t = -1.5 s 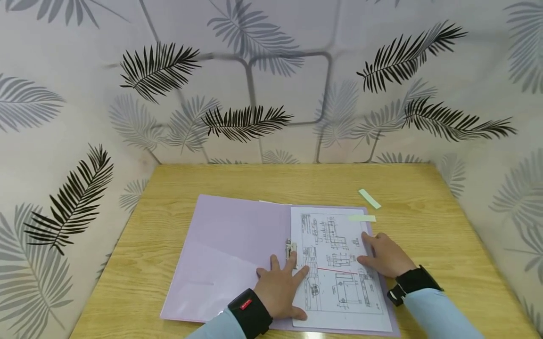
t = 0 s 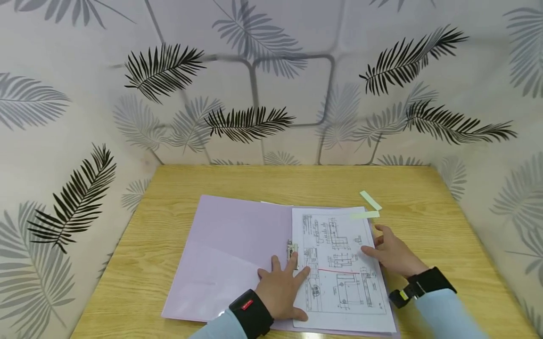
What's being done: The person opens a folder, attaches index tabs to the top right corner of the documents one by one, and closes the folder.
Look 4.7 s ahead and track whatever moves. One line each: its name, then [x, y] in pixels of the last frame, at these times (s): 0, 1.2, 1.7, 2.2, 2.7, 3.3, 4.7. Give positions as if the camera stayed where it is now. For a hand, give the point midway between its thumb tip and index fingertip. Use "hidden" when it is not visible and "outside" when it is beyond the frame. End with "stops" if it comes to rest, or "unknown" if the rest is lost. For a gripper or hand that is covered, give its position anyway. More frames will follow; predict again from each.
white technical drawing sheet with tab: [337, 266] [302, 258] [274, 263] [270, 263] [269, 264] [269, 265] [273, 263]
left hand: [308, 283] [265, 205] [293, 230] [298, 223] [280, 217] [277, 216] [289, 212]
right hand: [360, 232] [307, 240] [296, 248] stops

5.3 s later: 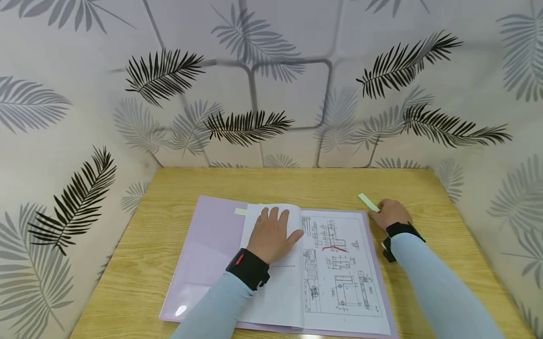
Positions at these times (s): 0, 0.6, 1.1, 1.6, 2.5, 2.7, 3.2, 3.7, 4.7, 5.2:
pale green index tab pad: [369, 202] [366, 202] [319, 239] [305, 266] [306, 261] [306, 262] [308, 257] [310, 251] [312, 245] [314, 244]
pale green index tab: hidden hidden hidden hidden hidden hidden [304, 254] [299, 245] stops
left hand: [294, 217] [291, 220] [300, 232] [307, 261] [309, 254] [310, 254] [308, 250] [300, 239] stops
right hand: [369, 206] [364, 207] [325, 241] [313, 261] [311, 247] [311, 247] [313, 243] [313, 241] [305, 237] [307, 237]

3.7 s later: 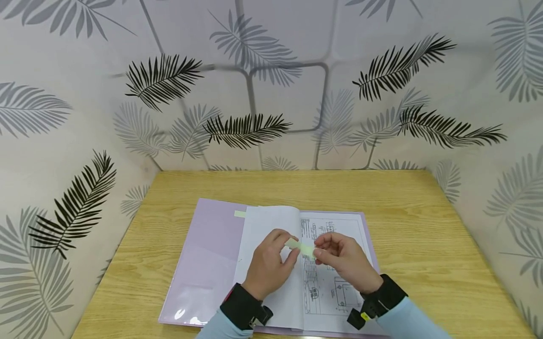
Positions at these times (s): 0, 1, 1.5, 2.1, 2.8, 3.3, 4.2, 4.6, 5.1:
pale green index tab pad: [308, 251] [310, 245] [312, 245] [336, 222] [367, 202] [366, 203] [364, 202] [369, 207] [369, 207]
pale green index tab: [298, 246] [296, 245] [294, 246] [286, 246] [286, 244] [287, 245] [289, 246] [296, 250] [300, 257]
left hand: [298, 240] [300, 243] [299, 242] [295, 241] [293, 239] [293, 239] [296, 241] [298, 247] [299, 253]
right hand: [311, 242] [303, 238] [305, 238] [333, 219] [365, 199] [364, 203] [356, 203] [310, 239] [299, 250]

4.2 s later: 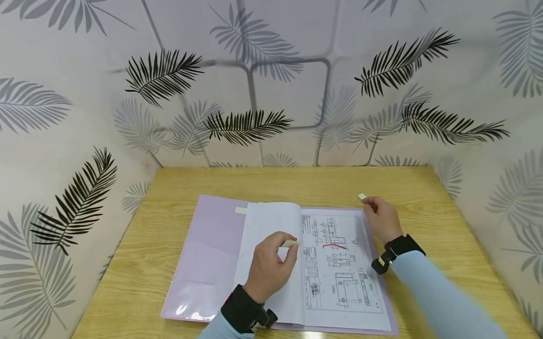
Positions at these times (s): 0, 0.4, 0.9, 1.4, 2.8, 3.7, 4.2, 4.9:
pale green index tab: [290, 243] [297, 247] [301, 253] [302, 260] [311, 256] [311, 258] [329, 244] [353, 217]
left hand: [297, 237] [299, 244] [300, 250] [303, 255] [302, 253] [305, 253] [323, 237] [339, 248]
right hand: [357, 200] [311, 236] [300, 247] [302, 251] [320, 243] [320, 245] [321, 235] [347, 211]

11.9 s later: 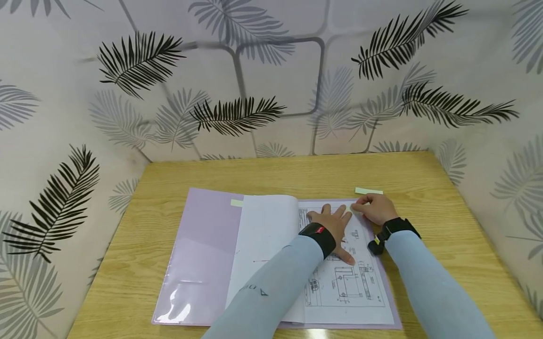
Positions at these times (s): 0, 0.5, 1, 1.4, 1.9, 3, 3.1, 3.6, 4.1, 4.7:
left hand: [348, 231] [347, 231] [344, 230] [342, 229] [343, 229] [343, 229] [343, 229] [343, 230] [343, 230] [333, 236]
right hand: [350, 204] [350, 203] [348, 205] [350, 204] [346, 206] [347, 205] [347, 205] [350, 205] [369, 215] [353, 233]

